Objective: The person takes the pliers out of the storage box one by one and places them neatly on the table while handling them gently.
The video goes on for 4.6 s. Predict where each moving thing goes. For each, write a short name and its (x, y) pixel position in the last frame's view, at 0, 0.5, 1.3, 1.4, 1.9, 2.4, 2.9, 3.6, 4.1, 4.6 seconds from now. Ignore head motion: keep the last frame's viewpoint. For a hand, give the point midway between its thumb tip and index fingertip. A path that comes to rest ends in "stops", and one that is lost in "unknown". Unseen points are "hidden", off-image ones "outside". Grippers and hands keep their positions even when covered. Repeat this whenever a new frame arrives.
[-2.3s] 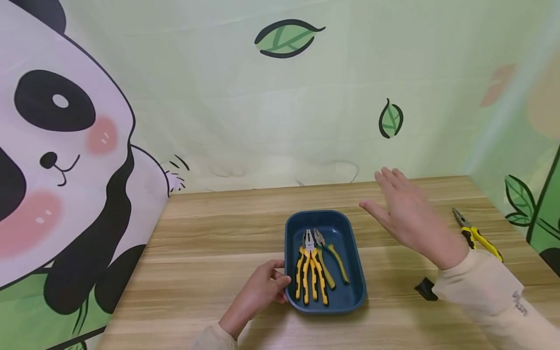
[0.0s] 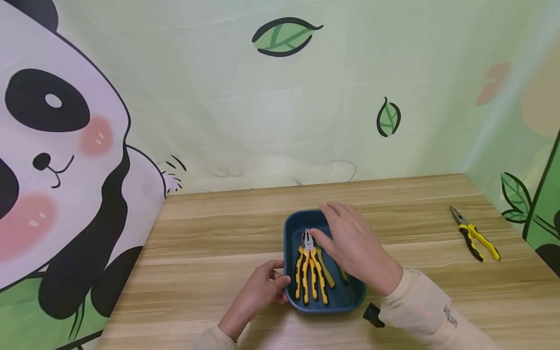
right hand: (309, 215) (310, 232) (306, 257) (306, 258) (306, 265) (304, 269) (305, 267) (305, 272) (306, 271) (308, 263)

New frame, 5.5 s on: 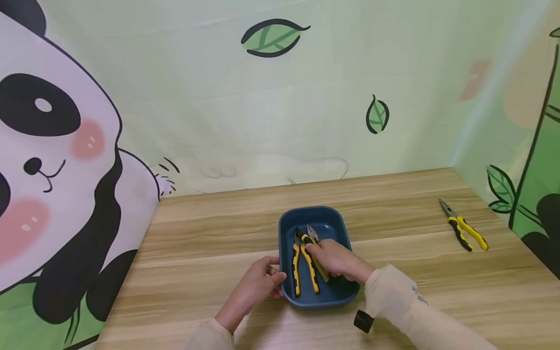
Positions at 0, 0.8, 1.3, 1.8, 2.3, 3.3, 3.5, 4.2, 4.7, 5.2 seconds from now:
yellow and black combination pliers: (310, 245) (312, 224) (310, 211) (307, 198) (307, 197) (308, 202) (310, 202) (321, 199) (332, 197) (345, 196)
right hand: (307, 249) (308, 231) (307, 220) (304, 208) (303, 207) (306, 206) (308, 205) (317, 203) (326, 201) (338, 200)

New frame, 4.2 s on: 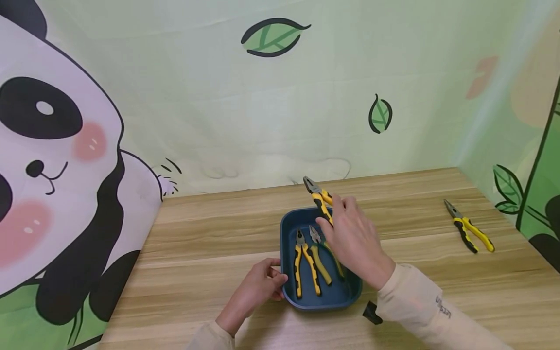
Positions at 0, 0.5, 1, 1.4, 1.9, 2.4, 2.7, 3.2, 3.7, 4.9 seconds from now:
yellow and black combination pliers: (322, 200) (333, 198) (347, 197) (358, 195) (371, 195) (381, 194) (387, 193) (396, 194) (407, 195) (430, 196)
right hand: (319, 204) (328, 202) (340, 201) (349, 200) (362, 200) (372, 200) (378, 199) (386, 198) (396, 199) (414, 202)

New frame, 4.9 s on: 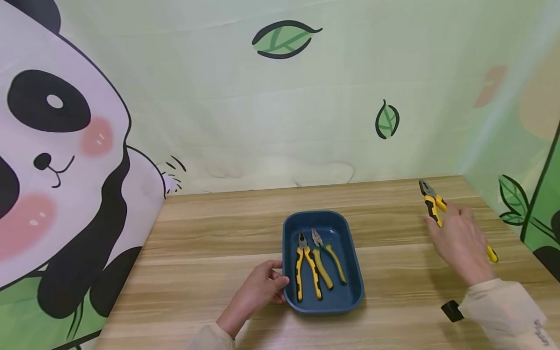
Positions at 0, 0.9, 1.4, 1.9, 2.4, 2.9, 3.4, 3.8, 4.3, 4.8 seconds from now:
yellow and black combination pliers: (435, 203) (447, 206) (446, 209) (446, 211) (442, 220) (441, 223) (440, 226) (439, 226) stops
right hand: (419, 208) (429, 212) (429, 214) (429, 217) (426, 224) (425, 233) stops

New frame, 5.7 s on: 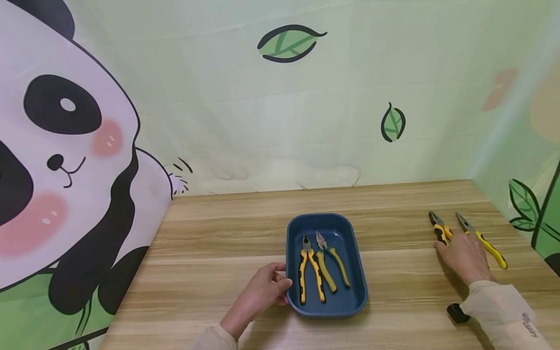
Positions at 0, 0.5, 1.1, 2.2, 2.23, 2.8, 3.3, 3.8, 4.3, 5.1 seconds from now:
right hand: (427, 241) (426, 244) (425, 244) (425, 244) (425, 243) (425, 220) (425, 211) (430, 196) (433, 178) (432, 160)

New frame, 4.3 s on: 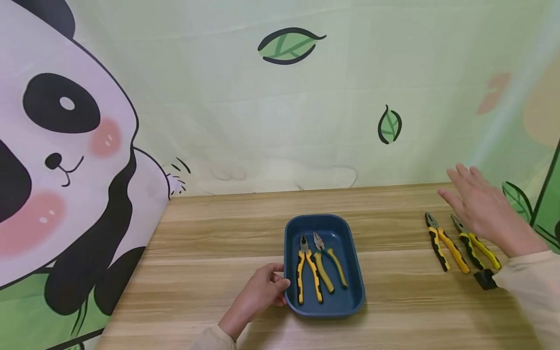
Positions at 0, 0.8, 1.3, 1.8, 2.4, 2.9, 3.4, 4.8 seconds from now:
right hand: (429, 179) (428, 161) (416, 168) (393, 176) (361, 186) (339, 194) unknown

